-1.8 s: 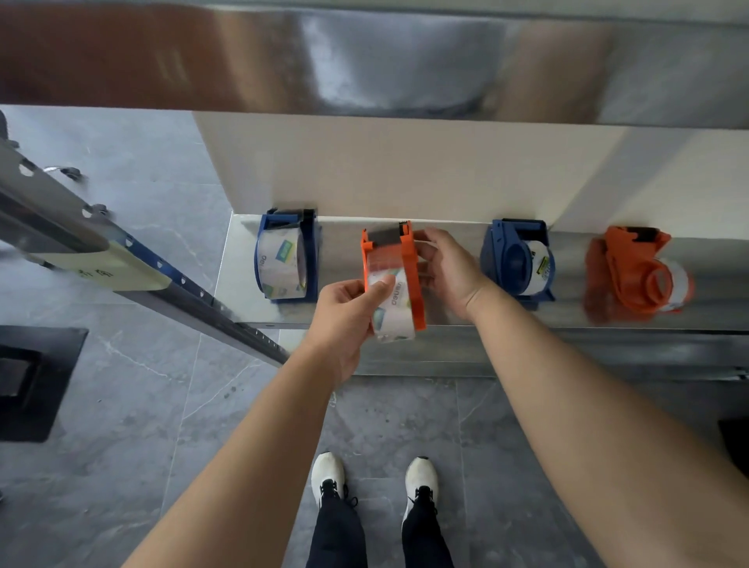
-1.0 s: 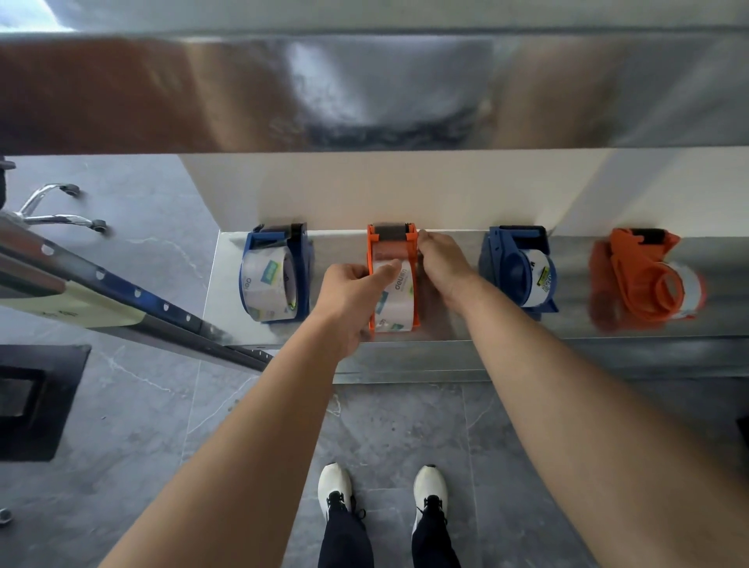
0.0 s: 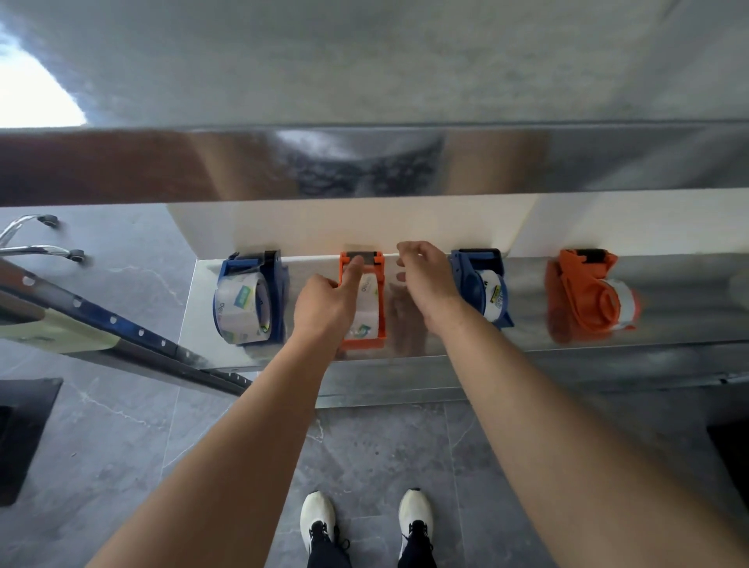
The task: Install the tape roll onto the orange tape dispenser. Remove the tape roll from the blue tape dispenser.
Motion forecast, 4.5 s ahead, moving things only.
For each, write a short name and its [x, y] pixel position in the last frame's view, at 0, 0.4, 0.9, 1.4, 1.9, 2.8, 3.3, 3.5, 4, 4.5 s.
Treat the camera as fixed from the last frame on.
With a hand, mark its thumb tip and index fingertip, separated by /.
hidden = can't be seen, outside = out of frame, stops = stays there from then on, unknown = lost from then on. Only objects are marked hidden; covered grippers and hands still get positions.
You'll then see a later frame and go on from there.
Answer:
nearly empty tape roll: [491, 295] [491, 295] [491, 295] [491, 295] [491, 295] [488, 291] [494, 318] [496, 318] [489, 321] [484, 320]
left hand: [359, 252]/[349, 297] [372, 235]/[354, 255] [404, 274]/[405, 279] [469, 282]/[467, 291] [523, 261]/[513, 267] [502, 300]/[481, 273] [492, 310]/[482, 295] [481, 307]/[472, 293] [469, 314]/[456, 300] [469, 318]/[462, 305]
right hand: [404, 242]/[397, 248] [423, 242]/[408, 244] [474, 267]/[454, 269] [549, 278]/[520, 280] [600, 248]/[573, 250] [519, 291]/[511, 294] [524, 300]/[534, 286] [519, 300]/[534, 287] [513, 303]/[522, 286] [530, 294]/[533, 274]

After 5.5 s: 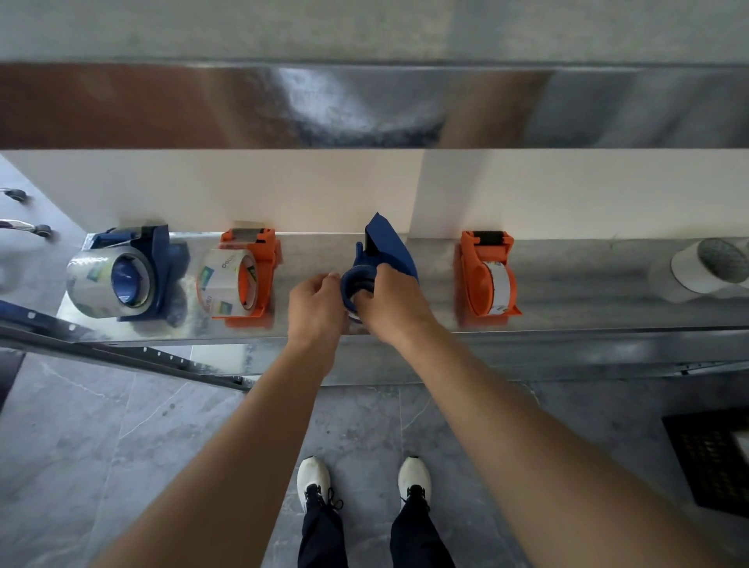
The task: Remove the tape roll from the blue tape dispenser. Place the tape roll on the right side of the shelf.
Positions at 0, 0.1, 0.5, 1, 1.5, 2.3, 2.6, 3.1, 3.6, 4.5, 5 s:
blue tape dispenser: [377, 263] [375, 263] [365, 273] [379, 283] [379, 283] [379, 283] [379, 283] [379, 283] [379, 283] [379, 283] hidden
nearly empty tape roll: [358, 297] [356, 297] [353, 269] [392, 231] [432, 195] [478, 307] [615, 344] outside outside outside outside
left hand: [334, 282]/[356, 286] [332, 282]/[353, 283] [326, 261]/[341, 264] [349, 241]/[362, 229] [353, 191]/[384, 168] [396, 283]/[429, 268] [559, 325]/[599, 320] outside outside outside outside
right hand: [367, 288]/[372, 281] [365, 289]/[372, 281] [365, 270]/[368, 259] [401, 244]/[415, 189] [464, 218]/[473, 154] [508, 331]/[558, 247] [679, 371]/[720, 293] outside outside outside outside

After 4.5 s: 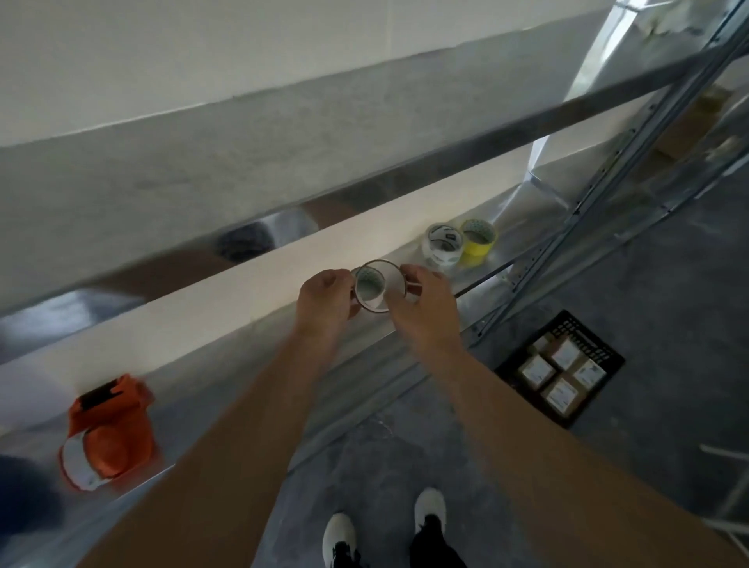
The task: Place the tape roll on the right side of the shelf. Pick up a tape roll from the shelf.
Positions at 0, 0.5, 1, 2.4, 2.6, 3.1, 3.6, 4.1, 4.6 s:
nearly empty tape roll: [379, 286] [401, 258] [408, 264] hidden [398, 276] stops
full clear tape roll: [442, 245] [442, 245] [442, 245] [442, 245] [442, 245] [440, 244] [439, 235] [444, 237] [392, 291]
left hand: [350, 281]/[361, 282] [383, 251]/[395, 254] [399, 245]/[404, 255] [438, 231]/[436, 231] [444, 233]/[441, 247] [443, 237]/[443, 240] [432, 226]/[434, 224] [431, 233]/[433, 230] [359, 301]/[366, 296]
right hand: [387, 293]/[391, 274] [420, 257]/[419, 243] [427, 261]/[424, 253] [471, 247]/[476, 249] [469, 251]/[473, 262] [460, 244]/[462, 256] [463, 232]/[468, 219] [472, 231]/[478, 220] [422, 286]/[428, 265]

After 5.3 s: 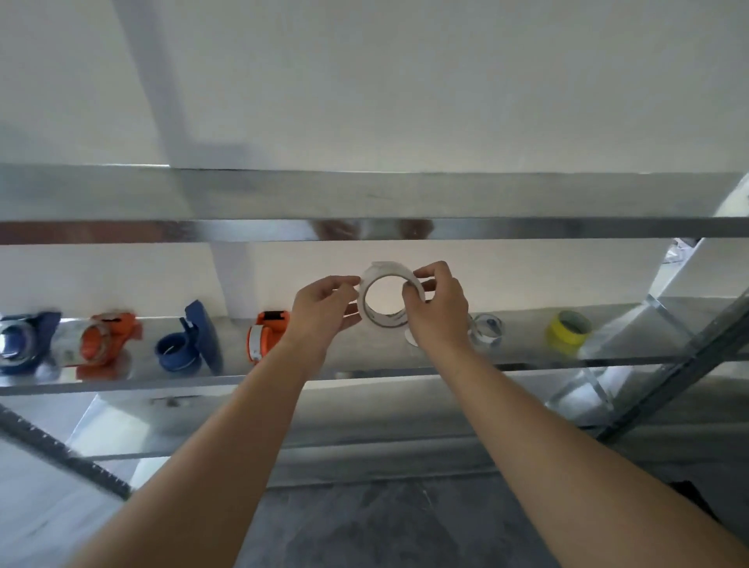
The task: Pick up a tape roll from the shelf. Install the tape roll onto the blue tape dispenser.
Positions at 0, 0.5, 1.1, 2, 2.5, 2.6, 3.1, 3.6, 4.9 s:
full clear tape roll: [390, 294] [301, 307] [138, 321] [105, 345] [121, 333] [125, 334] [137, 341] [159, 339] [156, 340]
left hand: [352, 293]/[362, 286] [289, 318]/[270, 290] [115, 336]/[108, 295] [79, 346]/[73, 329] [99, 331]/[99, 316] [107, 331]/[110, 318] [123, 334]/[127, 328] [149, 339]/[149, 332] [155, 341]/[155, 340]
right hand: [408, 282]/[416, 276] [315, 286]/[333, 283] [155, 297]/[157, 284] [130, 324]/[121, 307] [143, 322]/[140, 306] [145, 323]/[145, 307] [156, 334]/[157, 323] [174, 333]/[182, 317] [173, 320]/[177, 306]

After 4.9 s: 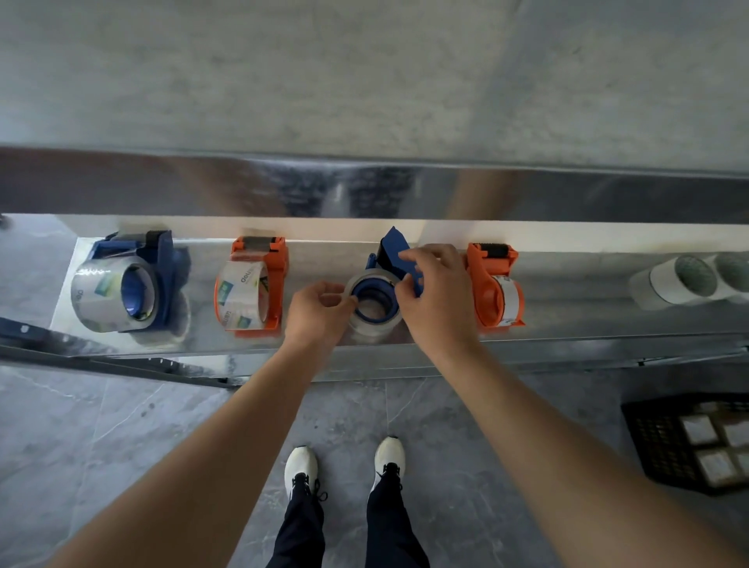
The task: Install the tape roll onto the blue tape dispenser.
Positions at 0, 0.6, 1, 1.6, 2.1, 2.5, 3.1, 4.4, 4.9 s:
blue tape dispenser: [385, 281] [387, 279] [389, 280] [390, 287] [390, 289] [378, 295] [377, 302] stops
full clear tape roll: [374, 302] [377, 301] [379, 304] [377, 310] [382, 317] [381, 327] [372, 336] stops
left hand: [354, 293]/[346, 287] [349, 293]/[352, 290] [353, 286]/[357, 293] [379, 303]/[350, 296] [385, 318]/[360, 307] [390, 330]/[366, 321] [371, 346]/[373, 334] [381, 322]/[370, 342] [377, 348]/[373, 330]
right hand: [406, 276]/[405, 251] [415, 294]/[418, 265] [417, 301]/[420, 274] [413, 299]/[411, 286] [408, 278]/[409, 274] [392, 281]/[391, 276] [395, 296]/[396, 290] [377, 269]/[384, 269] [391, 248]/[396, 253]

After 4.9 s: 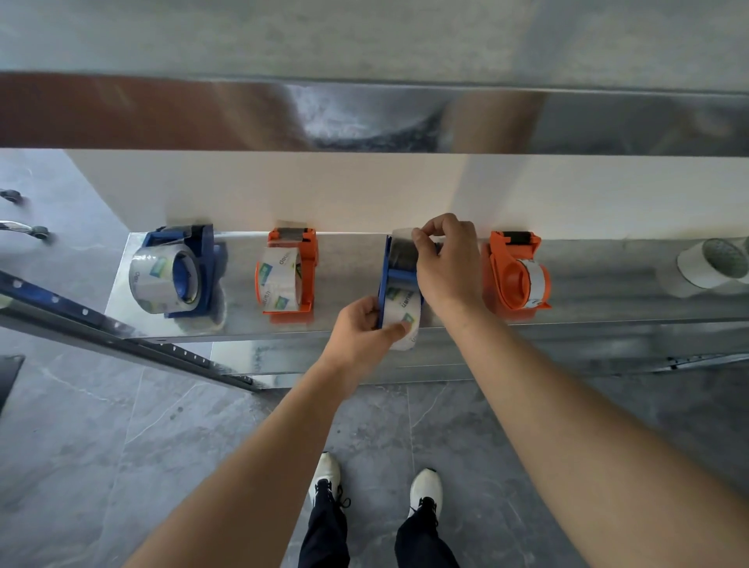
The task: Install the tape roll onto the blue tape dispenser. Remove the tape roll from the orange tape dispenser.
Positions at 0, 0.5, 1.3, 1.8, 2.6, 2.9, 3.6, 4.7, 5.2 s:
blue tape dispenser: [400, 288] [402, 293] [395, 290] [395, 291] [382, 268] [382, 267] [384, 264] [417, 287] [417, 287]
full clear tape roll: [401, 316] [399, 320] [386, 320] [384, 318] [388, 284] [387, 281] [388, 273] [417, 292] [417, 292]
left hand: [408, 324]/[403, 309] [406, 332]/[399, 314] [394, 326]/[393, 309] [392, 327]/[393, 312] [392, 248]/[381, 275] [392, 245]/[381, 266] [390, 232]/[375, 260] [408, 256]/[411, 274] [490, 277]/[490, 293]
right hand: [420, 228]/[425, 232] [431, 209]/[434, 216] [418, 230]/[419, 234] [410, 272]/[422, 265] [409, 233]/[393, 250] [406, 229]/[393, 254] [418, 231]/[411, 237] [495, 257]/[473, 259] [592, 290]/[563, 296]

